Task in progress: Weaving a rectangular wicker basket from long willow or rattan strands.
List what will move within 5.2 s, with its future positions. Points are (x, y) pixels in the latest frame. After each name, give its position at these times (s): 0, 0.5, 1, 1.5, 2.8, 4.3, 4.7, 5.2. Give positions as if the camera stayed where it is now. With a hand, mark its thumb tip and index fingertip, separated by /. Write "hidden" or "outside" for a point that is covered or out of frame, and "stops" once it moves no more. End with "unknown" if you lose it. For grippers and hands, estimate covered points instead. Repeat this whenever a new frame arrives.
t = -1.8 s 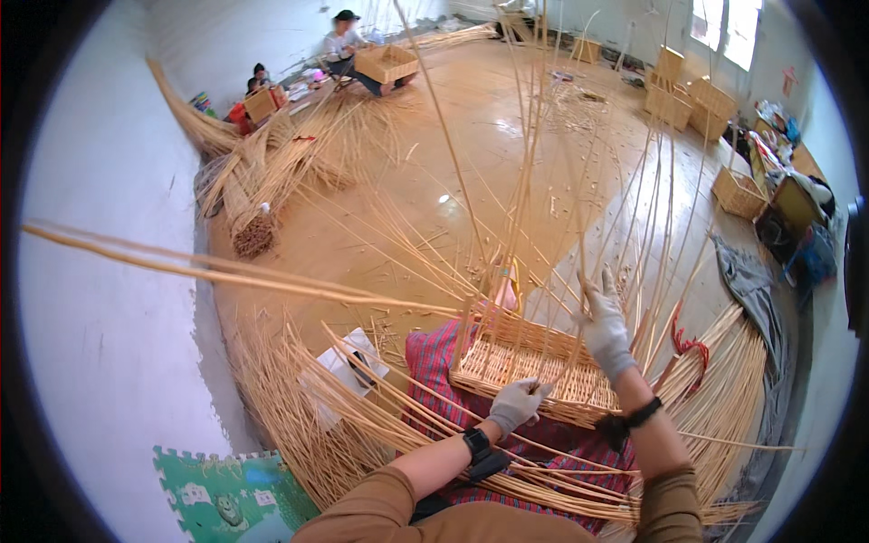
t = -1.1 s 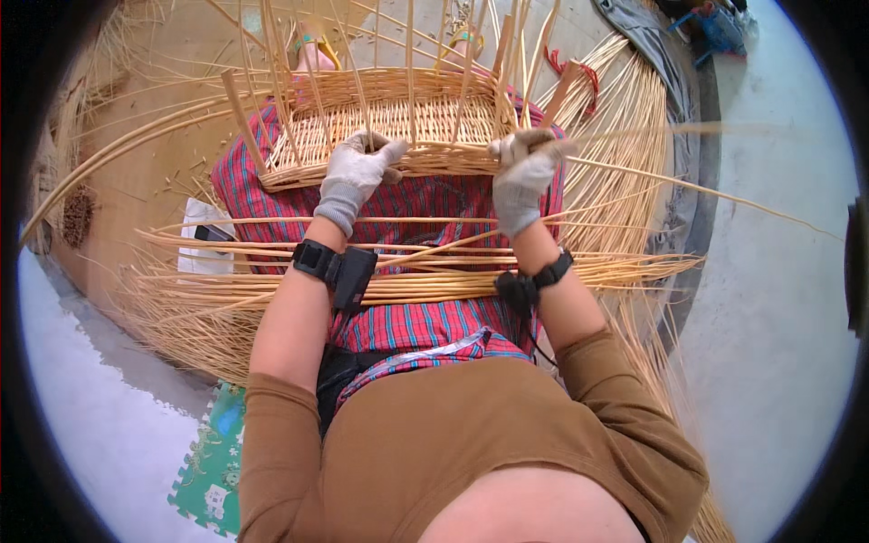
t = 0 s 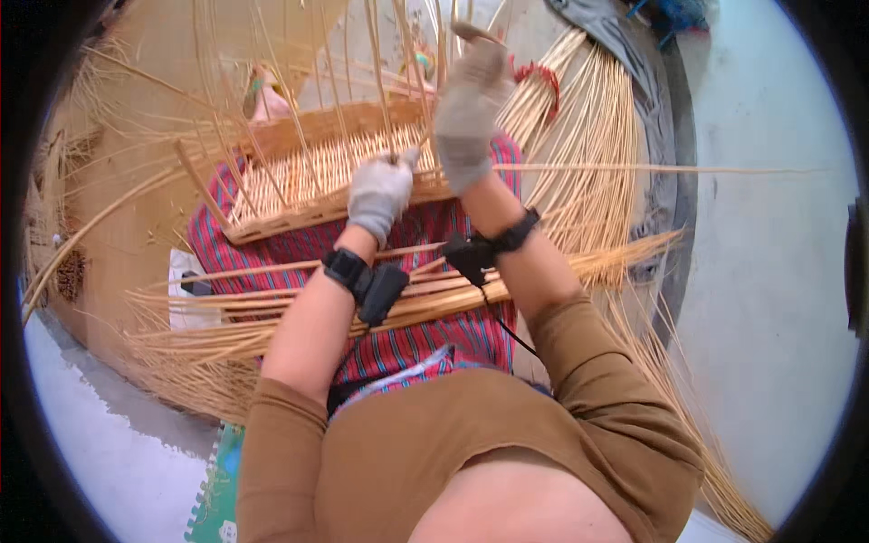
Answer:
rectangular wicker basket: (339, 170) (343, 164) (309, 184) (309, 184) (321, 165) (343, 154) stops
long willow strand: (455, 88) (526, 152) hidden hidden hidden hidden hidden hidden
long willow strand: hidden hidden (210, 293) (234, 279) (489, 210) (378, 9) (527, 136) (551, 148)
left hand: (415, 153)/(399, 170) (387, 192)/(376, 148) (195, 334)/(191, 324) (205, 321)/(196, 306) (229, 157)/(247, 133) (322, 175)/(321, 174) (331, 172)/(318, 189) (384, 165)/(377, 162)
right hand: (446, 81)/(464, 51) (497, 198)/(487, 206) (334, 276)/(327, 268) (353, 280)/(348, 271) (476, 190)/(484, 187) (364, 86)/(357, 73) (484, 146)/(441, 156) (479, 138)/(490, 135)

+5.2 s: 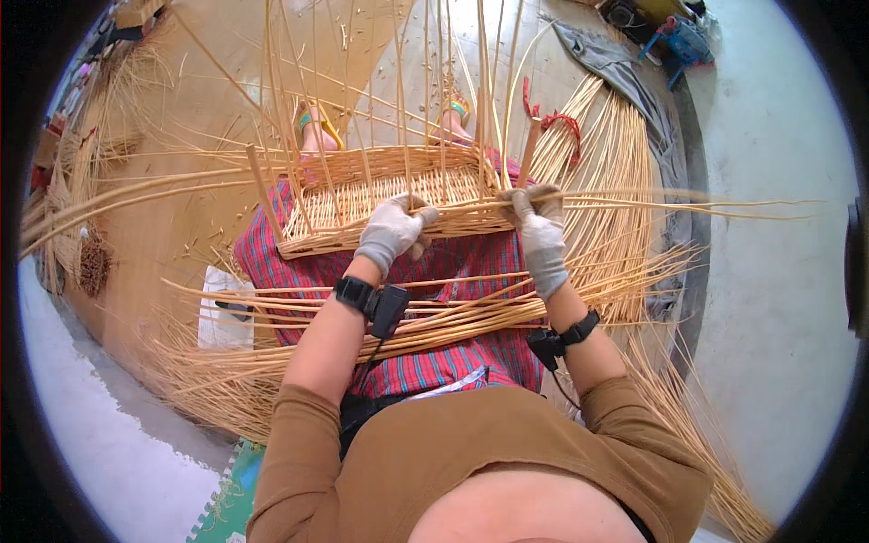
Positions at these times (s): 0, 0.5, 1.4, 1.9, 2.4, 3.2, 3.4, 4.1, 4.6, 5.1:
long willow strand: (577, 195) (575, 182) (530, 111) (563, 173) hidden hidden hidden hidden hidden hidden
long willow strand: hidden hidden hidden (438, 288) (427, 274) (481, 214) (483, 214) (298, 73) (504, 183) (544, 178)
left hand: (432, 208)/(424, 205) (437, 203)/(428, 212) (499, 189)/(497, 195) (386, 295)/(391, 274) (332, 281)/(345, 271) (294, 238)/(286, 221) (285, 219)/(280, 207) (343, 208)/(351, 222) (352, 212)/(341, 224) (390, 198)/(385, 201)
right hand: (516, 187)/(525, 184) (540, 186)/(545, 173) (531, 100)/(546, 90) (476, 299)/(483, 287) (446, 268)/(438, 254) (485, 219)/(491, 215) (482, 211)/(486, 208) (304, 84)/(300, 38) (468, 185)/(442, 203) (487, 187)/(493, 184)

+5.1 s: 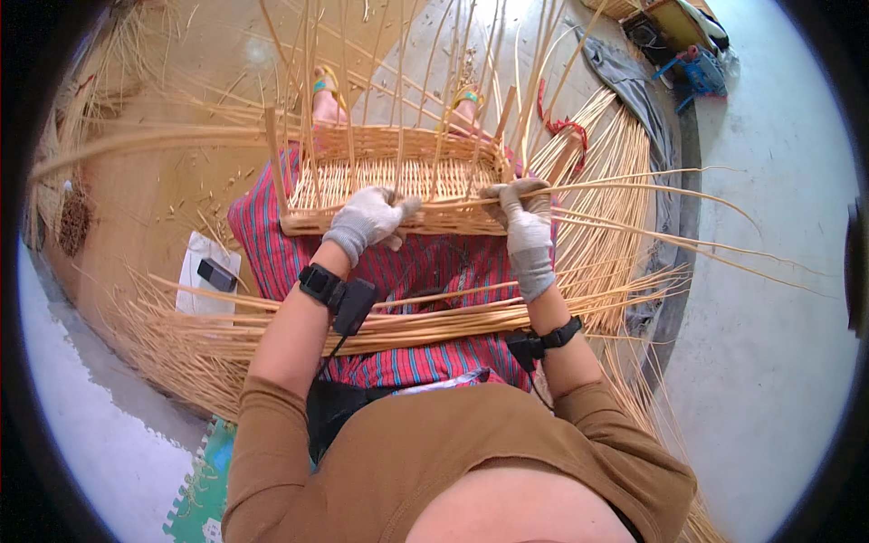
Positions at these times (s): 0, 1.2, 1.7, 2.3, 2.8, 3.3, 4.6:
rectangular wicker basket: (401, 181) (417, 192) (419, 193) (424, 198) (412, 183) (398, 208) (416, 192)
long willow strand: (563, 187) (600, 189) (615, 193) (584, 192) (584, 192) hidden hidden
left hand: (404, 184)/(396, 186) (484, 198)/(475, 201) (500, 179)/(474, 159) (389, 233)/(406, 176) (399, 221)/(404, 184) (396, 249)/(399, 218) (229, 216)/(241, 191)
right hand: (505, 187)/(512, 185) (559, 184)/(568, 179) (585, 191)/(591, 185) (445, 208)/(440, 199) (381, 143)/(384, 151) (407, 181)/(416, 161) (282, 395)/(275, 386)

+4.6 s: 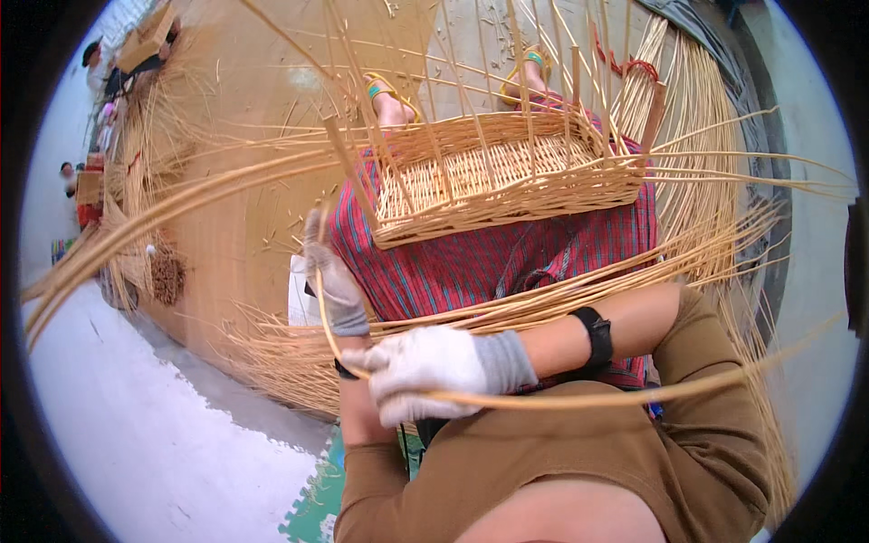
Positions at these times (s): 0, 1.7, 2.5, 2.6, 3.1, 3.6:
long willow strand: (516, 402) (597, 181) (325, 39) (320, 29) (392, 58) (620, 152)
left hand: (316, 240)/(323, 212) (382, 201)/(381, 202) (417, 218)/(389, 214) (412, 215)/(385, 217) (411, 207)/(389, 212) (380, 185)/(373, 200)
right hand: (392, 408)/(386, 397) (522, 184)/(537, 188) (384, 147)/(348, 79) (353, 126)/(324, 58) (403, 124)/(402, 102) (551, 168)/(552, 160)

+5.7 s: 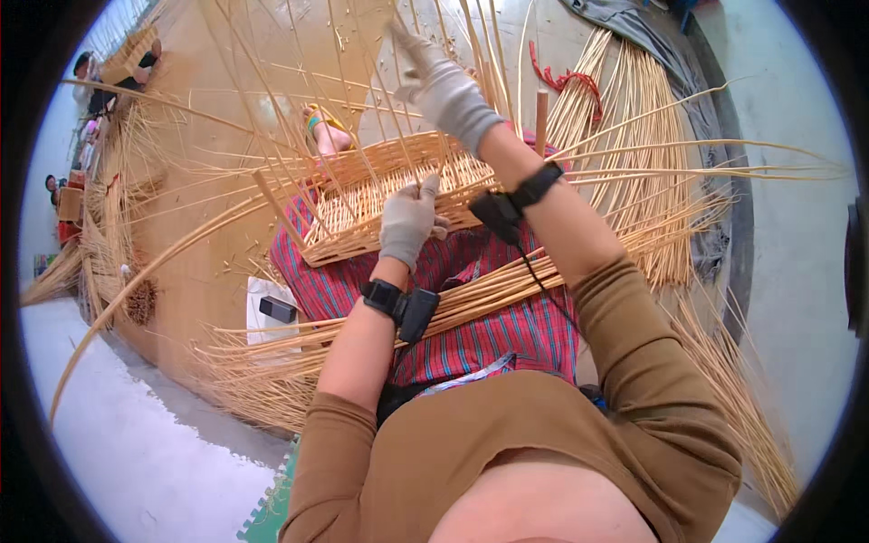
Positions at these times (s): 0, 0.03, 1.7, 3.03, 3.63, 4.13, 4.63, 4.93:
rectangular wicker basket: (401, 194) (398, 194) (398, 199) (397, 199) (411, 199) (399, 198) (408, 194) (425, 187)
long willow strand: (396, 61) (418, 49) (427, 98) (582, 88) (569, 145) (426, 195) hidden hidden
left hand: (436, 180)/(436, 196) (435, 177)/(436, 196) (430, 157)/(436, 161) (490, 157)/(487, 173) (515, 207)/(525, 143) (487, 161)/(481, 134) (565, 92)/(521, 33) (347, 202)/(351, 183)
right hand: (452, 108)/(460, 55) (460, 106)/(474, 55) (440, 185)/(425, 180) (592, 78)/(601, 65) (598, 114)/(595, 106) (510, 147)/(497, 117) (509, 144)/(528, 145) (510, 141)/(534, 120)

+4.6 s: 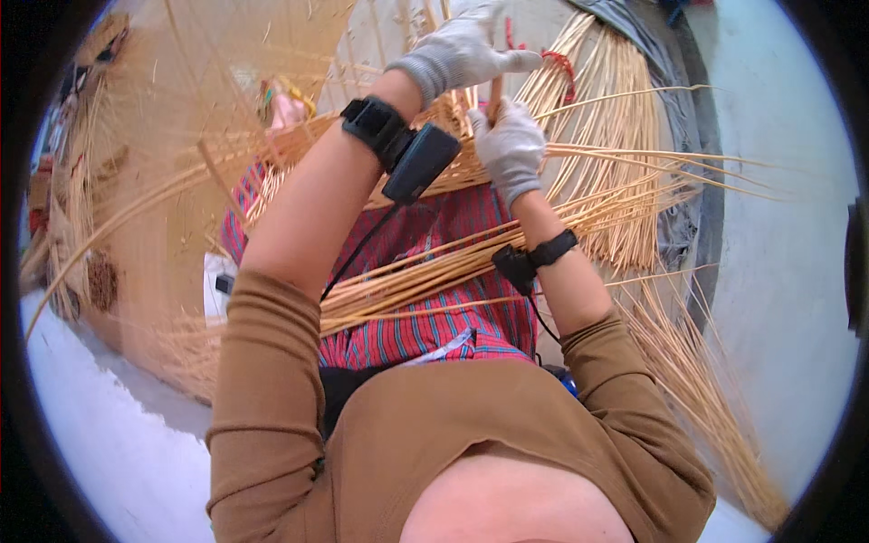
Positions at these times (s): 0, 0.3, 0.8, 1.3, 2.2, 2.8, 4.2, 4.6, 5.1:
rectangular wicker basket: (367, 163) (384, 155) (333, 169) (333, 169) (343, 160) (358, 156) (351, 152) (353, 154) (371, 156)
long willow strand: hidden hidden (310, 301) (369, 177) (446, 166) (405, 117) (501, 116) (477, 129) (354, 34)
left hand: (536, 58)/outside (294, 172)/(299, 151) (273, 324)/(262, 318) (242, 252)/(246, 245) (274, 231)/(263, 211) (316, 193)/(319, 196) (312, 186)/(314, 193) (275, 172)/(264, 171) (369, 148)/(375, 168)
right hand: (474, 112)/(495, 114) (474, 109)/(502, 88) (359, 295)/(354, 282) (429, 143)/(415, 147) (396, 165)/(396, 176) (368, 137)/(374, 133) (443, 121)/(418, 149) (441, 121)/(430, 131) (332, 57)/(323, 31)

